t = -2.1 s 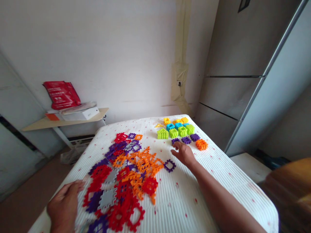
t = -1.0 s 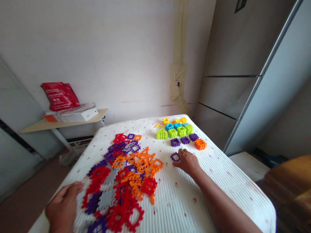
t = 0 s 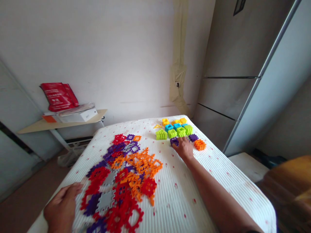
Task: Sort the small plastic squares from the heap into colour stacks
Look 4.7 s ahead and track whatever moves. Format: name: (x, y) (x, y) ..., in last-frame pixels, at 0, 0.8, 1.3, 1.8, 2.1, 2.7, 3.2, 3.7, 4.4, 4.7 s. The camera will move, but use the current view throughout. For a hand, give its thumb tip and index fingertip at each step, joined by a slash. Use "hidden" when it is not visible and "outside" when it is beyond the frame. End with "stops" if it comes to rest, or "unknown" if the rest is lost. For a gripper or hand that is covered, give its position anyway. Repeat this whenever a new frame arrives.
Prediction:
purple square frame piece: (133, 148) (133, 148) (133, 148) (133, 148) (142, 144) (170, 164) (172, 165) (176, 145) (175, 141) (175, 141)
right hand: (175, 144)/(178, 141) (174, 144)/(178, 141) (154, 152)/(152, 151) (137, 149)/(137, 143) (146, 146)/(142, 144) (173, 167)/(173, 167) (176, 170)/(174, 161) (175, 151)/(178, 145) (175, 144)/(177, 141) (174, 144)/(177, 140)

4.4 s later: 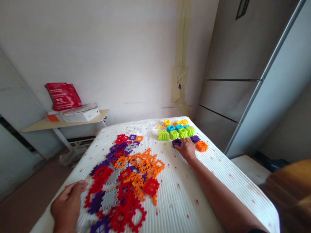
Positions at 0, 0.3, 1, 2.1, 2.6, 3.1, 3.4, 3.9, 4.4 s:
purple square frame piece: hidden hidden (117, 150) (141, 159) (143, 166) (146, 165) (173, 141) (177, 141) (177, 142)
left hand: (83, 183)/(83, 182) (83, 182)/(83, 182) (115, 154)/(119, 150) (137, 158)/(133, 152) (140, 163)/(137, 155) (140, 163)/(135, 154) (137, 162)/(132, 154) stops
right hand: (177, 145)/(180, 142) (176, 145)/(180, 141) (162, 159)/(164, 163) (165, 158)/(163, 158) (147, 175)/(143, 162) (152, 173)/(147, 161) (172, 145)/(173, 138) (177, 145)/(179, 142) (177, 145)/(179, 141)

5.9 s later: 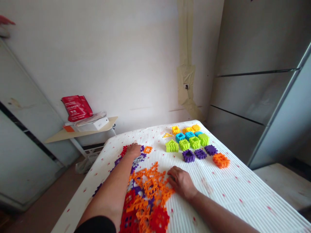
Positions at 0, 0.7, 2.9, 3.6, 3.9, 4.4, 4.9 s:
purple square lattice piece: (142, 149) (152, 146) (164, 174) (201, 150) stops
orange square piece: (148, 150) (152, 150) (154, 166) stops
left hand: (142, 151)/(140, 147) (154, 147)/(153, 145) (146, 192)/(152, 182) (145, 191)/(153, 184) (145, 192)/(154, 185) stops
right hand: (171, 177)/(168, 179) (171, 177)/(168, 178) (169, 186)/(170, 172) (203, 155)/(204, 152) stops

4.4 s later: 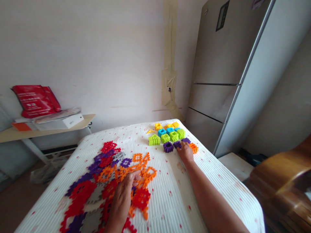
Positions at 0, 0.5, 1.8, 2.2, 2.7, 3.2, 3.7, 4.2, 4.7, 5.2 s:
purple square lattice piece: hidden hidden (96, 159) (99, 159) (106, 156) (122, 165) (138, 174) (138, 173) (148, 160) (178, 142)
left hand: (130, 175)/(138, 172) (130, 176)/(139, 172) (100, 156)/(98, 155) (101, 158)/(99, 157) (104, 156)/(101, 153) (121, 171)/(118, 159) (134, 171)/(131, 164) stops
right hand: (179, 148)/(180, 145) (179, 146)/(180, 143) (154, 167)/(154, 171) (155, 167)/(155, 171) (154, 166)/(155, 171) (155, 166)/(154, 170) (148, 174)/(148, 165) (140, 183)/(140, 169) (151, 166)/(152, 157) (179, 145)/(180, 144)

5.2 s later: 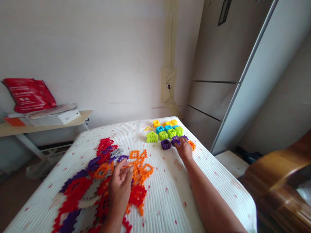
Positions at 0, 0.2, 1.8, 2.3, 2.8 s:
right hand: (177, 143)/(178, 141) (177, 144)/(178, 142) (154, 160)/(154, 163) stops

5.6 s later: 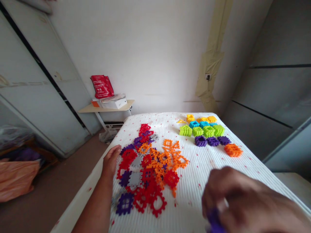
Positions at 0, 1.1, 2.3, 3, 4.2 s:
purple square lattice piece: hidden (205, 160) (213, 139) stops

